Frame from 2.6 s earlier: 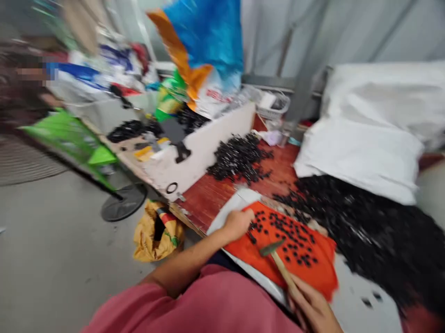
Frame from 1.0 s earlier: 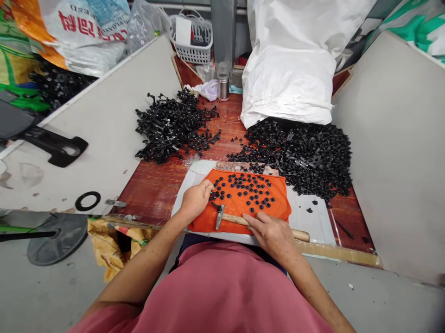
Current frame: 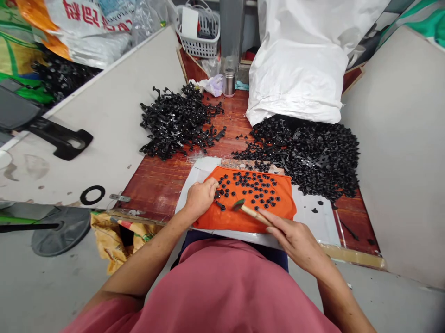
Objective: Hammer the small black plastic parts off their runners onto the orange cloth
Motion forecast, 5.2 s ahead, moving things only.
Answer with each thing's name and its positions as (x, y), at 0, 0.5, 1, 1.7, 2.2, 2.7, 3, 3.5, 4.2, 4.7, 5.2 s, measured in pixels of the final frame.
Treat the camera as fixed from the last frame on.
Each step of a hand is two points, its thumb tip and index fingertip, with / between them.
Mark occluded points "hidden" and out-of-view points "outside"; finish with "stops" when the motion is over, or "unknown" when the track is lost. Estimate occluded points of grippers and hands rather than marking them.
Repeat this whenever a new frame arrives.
wooden-handled hammer with green head: (259, 216) (241, 200) (249, 198) (255, 195) (253, 201) (241, 199) (240, 198) (242, 202) (247, 196) (240, 203) (248, 198)
right hand: (270, 226)/(258, 210) (252, 212)/(245, 195) (252, 212)/(246, 194) (264, 212)/(258, 192) (262, 215)/(257, 196) (250, 211)/(243, 193) (250, 211)/(244, 194) (250, 212)/(244, 195) (255, 210)/(249, 191) (248, 212)/(242, 194) (257, 212)/(251, 192)

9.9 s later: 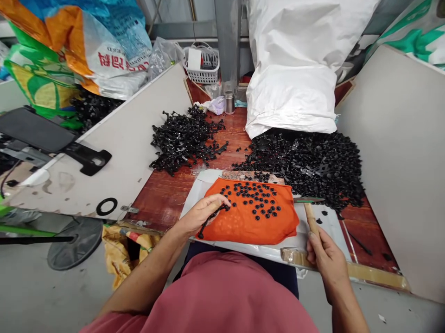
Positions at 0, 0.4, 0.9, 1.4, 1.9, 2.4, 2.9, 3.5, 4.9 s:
wooden-handled hammer with green head: (312, 223) (313, 225) (313, 224) (312, 224) (312, 224) (253, 216) (242, 218) (244, 211) (255, 239)
black plastic runner: (211, 216) (210, 219) (217, 218) (223, 211) (223, 213) (225, 214) (224, 215) (234, 223) (223, 205)
left hand: (224, 199)/(228, 206) (215, 210)/(215, 208) (215, 211)/(218, 211) (220, 200)/(223, 204) (221, 202)/(223, 206) (220, 201)/(222, 203) (220, 202)/(221, 204) (230, 223)/(229, 208) (225, 207)/(222, 206)
right hand: (309, 233)/(306, 224) (309, 234)/(305, 224) (309, 234)/(305, 226) (309, 233)/(306, 223) (309, 234)/(307, 223) (264, 233)/(256, 211) (254, 231)/(246, 213) (239, 228)/(239, 229) (260, 251)/(252, 238)

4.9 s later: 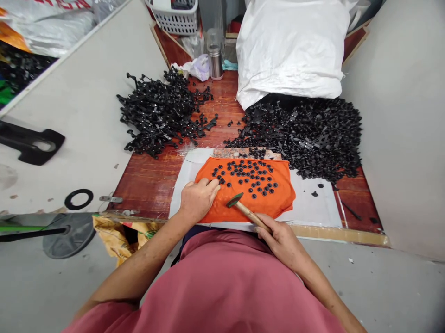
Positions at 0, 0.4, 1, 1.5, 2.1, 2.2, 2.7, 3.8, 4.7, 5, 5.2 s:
wooden-handled hammer with green head: (252, 216) (249, 191) (242, 189) (245, 187) (252, 201) (252, 201) (248, 191) (232, 182) (243, 190) (252, 201) (254, 209)
black plastic runner: (217, 185) (219, 184) (212, 190) (215, 185) (204, 171) (203, 171) (204, 173) (204, 173) (195, 176) (158, 148) (127, 118)
left hand: (219, 187)/(216, 187) (219, 187)/(217, 188) (208, 184)/(217, 177) (213, 197)/(212, 195) (204, 173)/(204, 177) (204, 173)/(204, 178) (205, 175)/(204, 178) (205, 176)/(205, 179) (197, 174)/(198, 171) (153, 143)/(147, 134) (151, 133)/(146, 123)
right hand: (258, 227)/(249, 215) (259, 206)/(252, 185) (251, 202)/(243, 184) (255, 198)/(246, 180) (261, 215)/(254, 197) (261, 214)/(254, 196) (258, 205)/(250, 186) (241, 191)/(232, 173) (249, 202)/(243, 183) (258, 213)/(251, 195) (260, 221)/(252, 204)

